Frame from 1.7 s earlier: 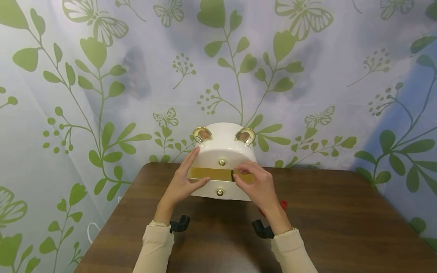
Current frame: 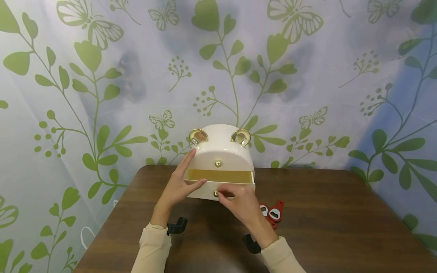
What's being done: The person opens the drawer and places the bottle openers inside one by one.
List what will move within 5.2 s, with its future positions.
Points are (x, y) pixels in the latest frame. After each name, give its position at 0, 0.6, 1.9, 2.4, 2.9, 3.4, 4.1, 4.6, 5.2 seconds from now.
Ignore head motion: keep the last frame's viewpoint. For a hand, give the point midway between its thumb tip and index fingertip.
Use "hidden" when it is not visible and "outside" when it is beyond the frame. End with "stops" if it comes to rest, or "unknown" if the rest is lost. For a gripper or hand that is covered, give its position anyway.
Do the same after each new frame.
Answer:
right hand: (220, 194) (221, 191) (221, 182) (222, 181) (223, 182) (223, 191) (223, 197) stops

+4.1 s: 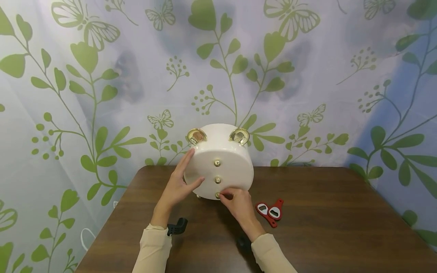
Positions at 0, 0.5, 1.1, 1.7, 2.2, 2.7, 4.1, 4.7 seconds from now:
white curved bottom drawer with gold knob: (218, 195) (218, 195) (217, 195) (218, 195) (218, 195) (218, 195) (217, 202) (216, 209)
right hand: (222, 196) (221, 196) (219, 197) (219, 197) (219, 198) (219, 199) (218, 209) (217, 220)

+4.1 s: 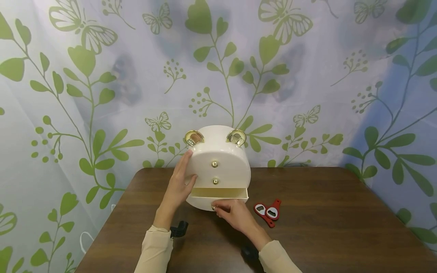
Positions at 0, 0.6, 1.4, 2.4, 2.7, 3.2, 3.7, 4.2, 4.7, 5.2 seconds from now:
red bottle opener: (263, 214) (263, 214) (263, 214) (263, 214) (263, 214) (263, 214) (261, 211) (261, 210) (257, 204) (256, 194)
right hand: (216, 210) (215, 221) (232, 206) (260, 193) (262, 196) (262, 204) (260, 209) (259, 209) (254, 201) (254, 190)

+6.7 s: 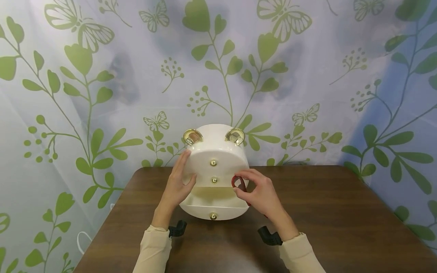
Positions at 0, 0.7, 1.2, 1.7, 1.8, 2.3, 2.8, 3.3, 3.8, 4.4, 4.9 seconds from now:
red bottle opener: (240, 184) (228, 188) (225, 193) (222, 199) (211, 198) stops
right hand: (238, 184) (225, 187) (222, 193) (224, 194) (224, 193) (229, 190) (237, 187) (243, 184) (252, 185) (260, 184) (269, 186)

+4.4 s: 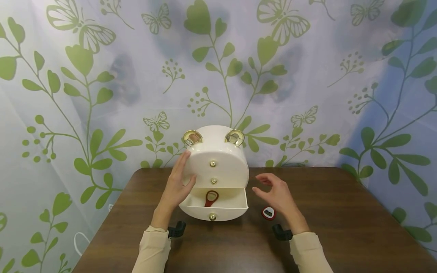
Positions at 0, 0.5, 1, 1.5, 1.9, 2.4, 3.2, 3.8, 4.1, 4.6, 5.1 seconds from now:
red bottle opener: (269, 212) (269, 212) (269, 212) (269, 212) (269, 212) (270, 208) (268, 208) (266, 200) (263, 196) (259, 192) (249, 194)
right hand: (259, 184) (268, 187) (275, 192) (276, 199) (275, 202) (272, 205) (272, 204) (269, 194) (266, 190) (261, 186) (252, 188)

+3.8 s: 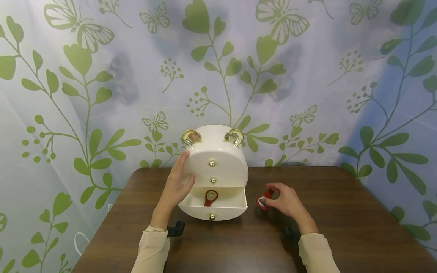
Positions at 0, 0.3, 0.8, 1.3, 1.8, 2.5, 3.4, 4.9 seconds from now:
red bottle opener: (265, 199) (262, 196) (259, 191) (249, 194) (240, 193) (234, 195) (213, 201) (213, 201)
right hand: (268, 193) (265, 189) (261, 186) (251, 187) (243, 187) (237, 189) (236, 194) (219, 211)

